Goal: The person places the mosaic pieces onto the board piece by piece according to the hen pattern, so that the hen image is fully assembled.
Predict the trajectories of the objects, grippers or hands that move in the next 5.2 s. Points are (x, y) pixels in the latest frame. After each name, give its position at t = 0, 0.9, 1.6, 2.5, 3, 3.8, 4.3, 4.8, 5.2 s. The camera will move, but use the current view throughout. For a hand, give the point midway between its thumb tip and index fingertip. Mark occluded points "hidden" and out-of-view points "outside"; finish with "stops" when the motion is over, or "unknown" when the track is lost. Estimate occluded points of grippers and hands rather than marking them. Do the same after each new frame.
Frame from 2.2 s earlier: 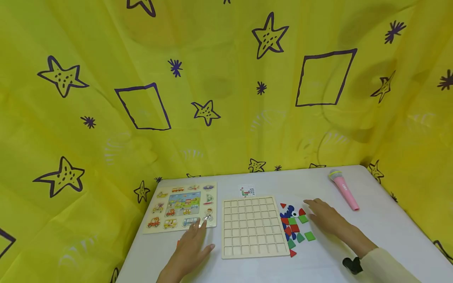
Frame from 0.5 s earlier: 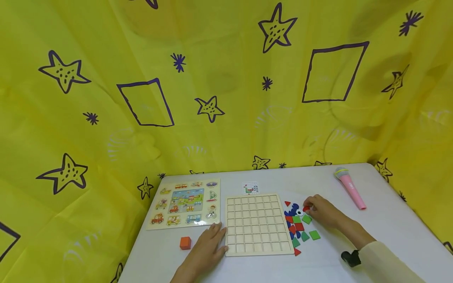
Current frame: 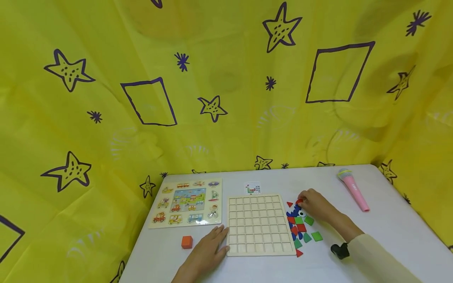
red quarter-circle mosaic piece: (300, 201) (251, 202) (239, 208) stops
right hand: (302, 204) (253, 204) (241, 208) (245, 209) (277, 201) (295, 205) (293, 204) stops

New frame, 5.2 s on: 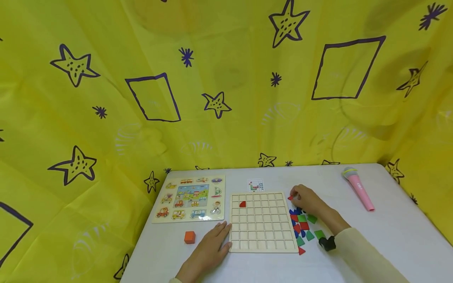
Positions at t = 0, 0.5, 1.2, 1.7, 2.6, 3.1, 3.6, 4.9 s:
red triangle mosaic piece: (291, 198) (289, 197) (284, 194) (256, 200) (236, 210) stops
right hand: (295, 200) (292, 200) (286, 198) (259, 203) (239, 213) (238, 214) (239, 213) (275, 205)

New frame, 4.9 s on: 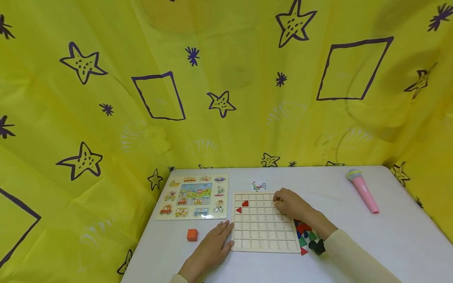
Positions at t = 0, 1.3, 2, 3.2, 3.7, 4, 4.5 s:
white mosaic tile with black eye: hidden (309, 209) (310, 208) (251, 208) (245, 209) stops
right hand: (277, 205) (312, 211) (313, 210) (254, 210) (248, 212) stops

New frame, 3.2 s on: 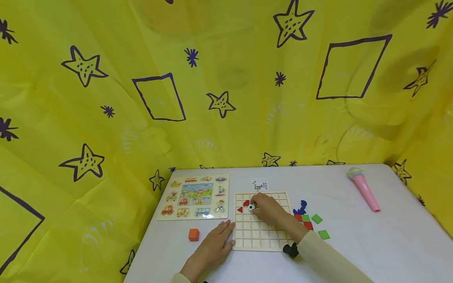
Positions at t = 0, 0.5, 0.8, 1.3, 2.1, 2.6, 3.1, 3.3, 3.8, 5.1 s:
right hand: (255, 209) (248, 212) (248, 212) (249, 213) (249, 213) (263, 213) (311, 215) (325, 220) (324, 221) (316, 214)

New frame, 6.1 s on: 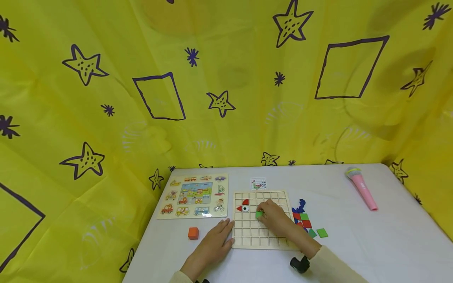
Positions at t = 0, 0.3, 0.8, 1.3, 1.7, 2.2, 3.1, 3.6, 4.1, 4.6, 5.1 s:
light green square mosaic tile: (259, 215) (252, 217) (247, 216) stops
light green square mosaic tile: (304, 216) (304, 216) (304, 216) (304, 216) (304, 216) (304, 216) (304, 216) (304, 214) (304, 214) (304, 212) (285, 210)
right hand: (261, 216) (253, 219) (249, 219) (248, 219) (249, 218) (256, 215) (311, 215) (307, 214) (307, 216) (307, 214) (287, 213)

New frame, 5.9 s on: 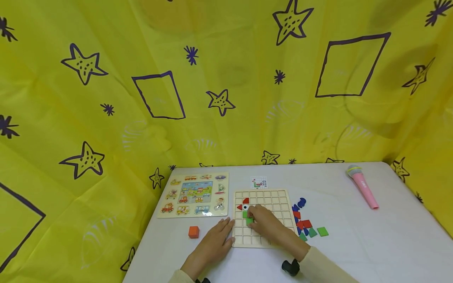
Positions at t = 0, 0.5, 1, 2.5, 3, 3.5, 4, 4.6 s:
teal green quarter-circle mosaic piece: (313, 233) (313, 233) (313, 233) (316, 225) (315, 222) (313, 221) (275, 223) (246, 231)
right hand: (250, 224) (249, 227) (250, 227) (317, 227) (317, 225) (314, 223) (276, 226) (247, 236)

